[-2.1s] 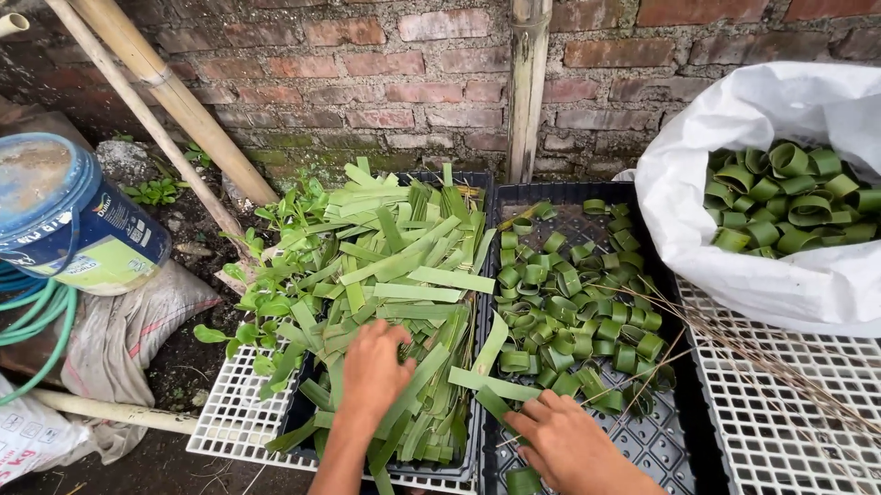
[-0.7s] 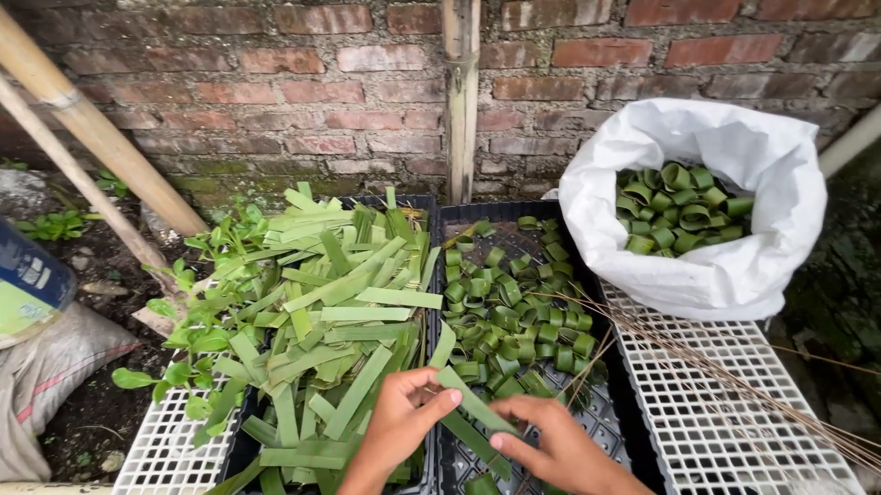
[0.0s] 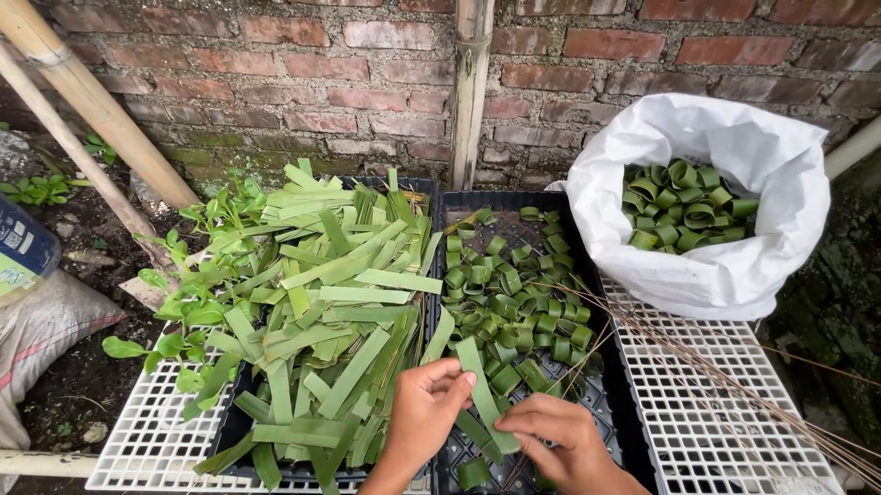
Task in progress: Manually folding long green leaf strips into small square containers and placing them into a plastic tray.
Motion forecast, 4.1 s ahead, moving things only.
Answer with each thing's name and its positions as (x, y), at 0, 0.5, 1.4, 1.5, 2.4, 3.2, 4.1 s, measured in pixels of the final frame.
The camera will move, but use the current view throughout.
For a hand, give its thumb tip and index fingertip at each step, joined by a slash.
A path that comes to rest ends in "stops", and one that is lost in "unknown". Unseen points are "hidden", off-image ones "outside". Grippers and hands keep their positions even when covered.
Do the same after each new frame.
green leaf strip: (485, 395) (496, 405) (510, 389) (509, 387) (503, 380) (508, 381) (460, 361)
left hand: (473, 377)/(475, 389) (483, 386)/(497, 374) (494, 393)/(498, 383) (496, 393)/(500, 393) (507, 397)/(508, 402) (512, 407)/(511, 395) (470, 384)/(471, 368)
right hand: (507, 433)/(493, 426) (499, 414)/(507, 432) (518, 396)/(515, 412) (517, 395)/(514, 411) (513, 400)/(509, 401) (510, 406)/(511, 407) (492, 450)/(483, 446)

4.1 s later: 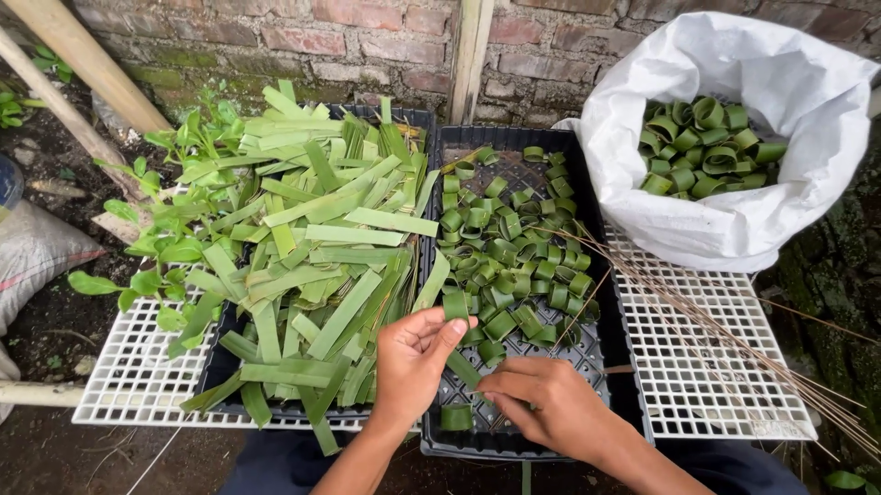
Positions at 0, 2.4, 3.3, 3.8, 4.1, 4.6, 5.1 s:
green leaf strip: (456, 305) (505, 325) (509, 332) (503, 329) (502, 325) (506, 326) (511, 343)
left hand: (466, 329)/(467, 313) (505, 339)/(514, 333) (508, 349)/(513, 339) (495, 340)/(498, 336) unknown
right hand: (487, 394)/(477, 390) (517, 337)/(507, 333) (516, 344)/(513, 348) (509, 345)/(507, 339) (507, 340)/(502, 334) (514, 343)/(518, 351) (519, 358)/(522, 360)

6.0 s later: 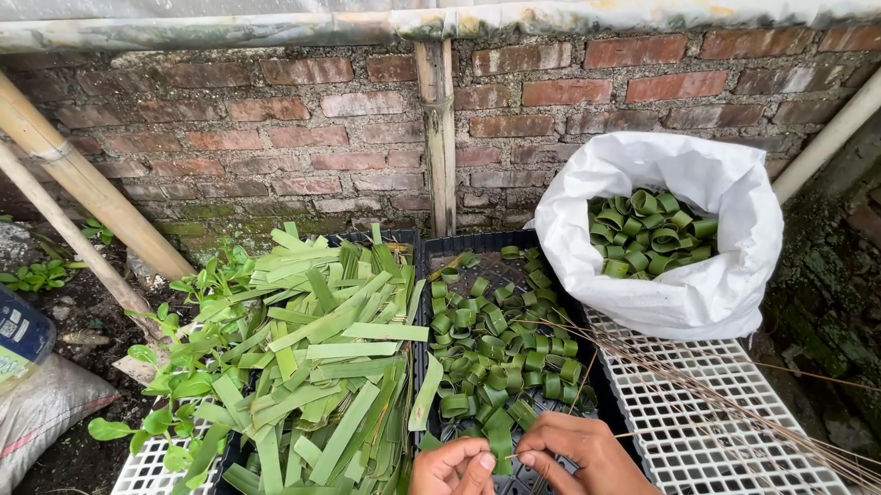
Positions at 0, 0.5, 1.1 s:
green leaf strip: (501, 451) (500, 441) (495, 430)

